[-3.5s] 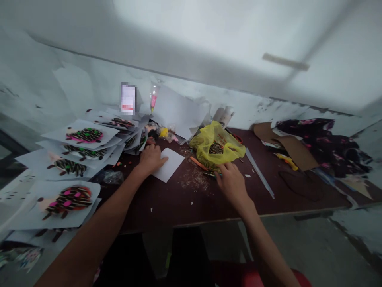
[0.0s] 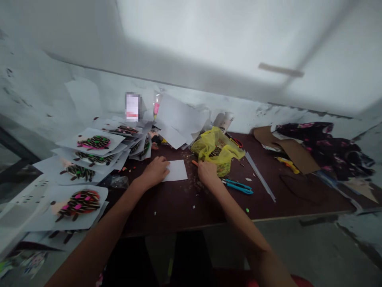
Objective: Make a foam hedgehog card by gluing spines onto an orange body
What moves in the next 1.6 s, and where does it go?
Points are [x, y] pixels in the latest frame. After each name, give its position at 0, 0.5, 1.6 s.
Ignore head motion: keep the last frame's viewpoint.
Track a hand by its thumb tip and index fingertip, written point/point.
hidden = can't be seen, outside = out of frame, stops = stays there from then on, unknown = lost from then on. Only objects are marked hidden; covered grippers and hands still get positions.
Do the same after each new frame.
orange pen: [196, 163] [193, 159] [167, 156]
left hand: [166, 168]/[170, 166] [158, 167]/[166, 160] [154, 172]/[159, 161]
right hand: [196, 162]/[200, 167] [195, 163]/[195, 163] [164, 161]/[165, 164]

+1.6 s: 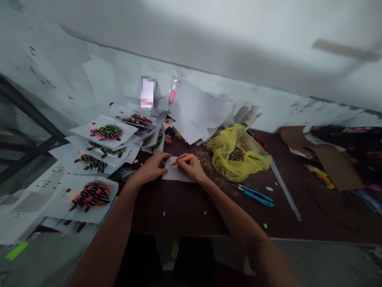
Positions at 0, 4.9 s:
yellow plastic bag of twigs: [238, 153] [218, 147]
left hand: [165, 169]/[171, 157] [215, 152]/[221, 146]

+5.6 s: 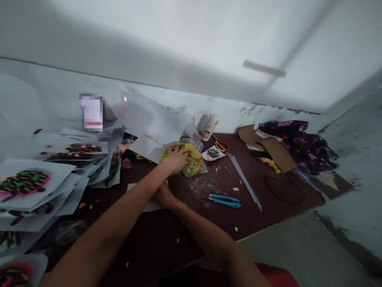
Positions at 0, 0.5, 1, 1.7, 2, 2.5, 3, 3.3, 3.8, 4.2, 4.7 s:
orange pen: hidden hidden [154, 179] [152, 181] [150, 181] [148, 182] [149, 181] [148, 182] [146, 184] stops
left hand: [188, 161]/[189, 154] [184, 161]/[189, 154] [187, 158]/[191, 152] [182, 145]/[186, 140] [148, 162]/[153, 162] [124, 191]/[134, 181] [127, 195]/[132, 183] [127, 197]/[132, 183] [127, 198]/[133, 183] [129, 200]/[133, 184] [124, 200]/[133, 183]

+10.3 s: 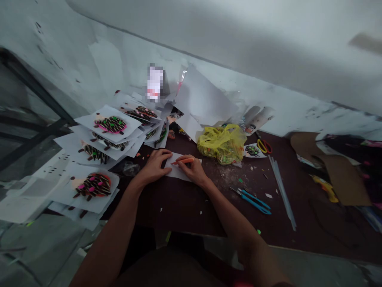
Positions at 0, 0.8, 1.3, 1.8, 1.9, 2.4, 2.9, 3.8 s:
orange pen: [184, 161] [187, 161] [188, 162] [190, 161] [191, 161] stops
right hand: [178, 161]/[175, 162] [181, 161]/[178, 163] [183, 161]/[180, 163] [185, 161]/[181, 163] [185, 161]/[181, 163] [187, 160]/[183, 163] stops

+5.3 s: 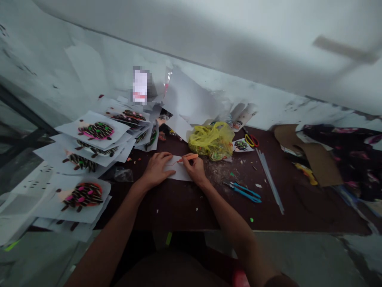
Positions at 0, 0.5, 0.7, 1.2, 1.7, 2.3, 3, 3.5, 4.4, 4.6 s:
orange pen: [188, 158] [192, 158] [193, 159] [196, 159] [198, 160] [200, 162] [201, 164] [201, 164] [177, 167] [176, 167]
left hand: [173, 169]/[176, 157] [173, 170]/[175, 158] [173, 169]/[175, 158] [173, 169]/[174, 159] [174, 172]/[174, 159] [174, 172]/[175, 159] [174, 172]/[175, 159] [174, 172]/[175, 159] [164, 169]/[166, 157] [164, 169]/[165, 159]
right hand: [183, 157]/[181, 160] [186, 157]/[184, 160] [188, 158]/[185, 160] [192, 159]/[188, 162] [193, 160]/[189, 162] [195, 161]/[191, 164] [196, 163]/[193, 166] [196, 164]/[193, 168] [172, 166]/[170, 166] [169, 166]/[167, 167]

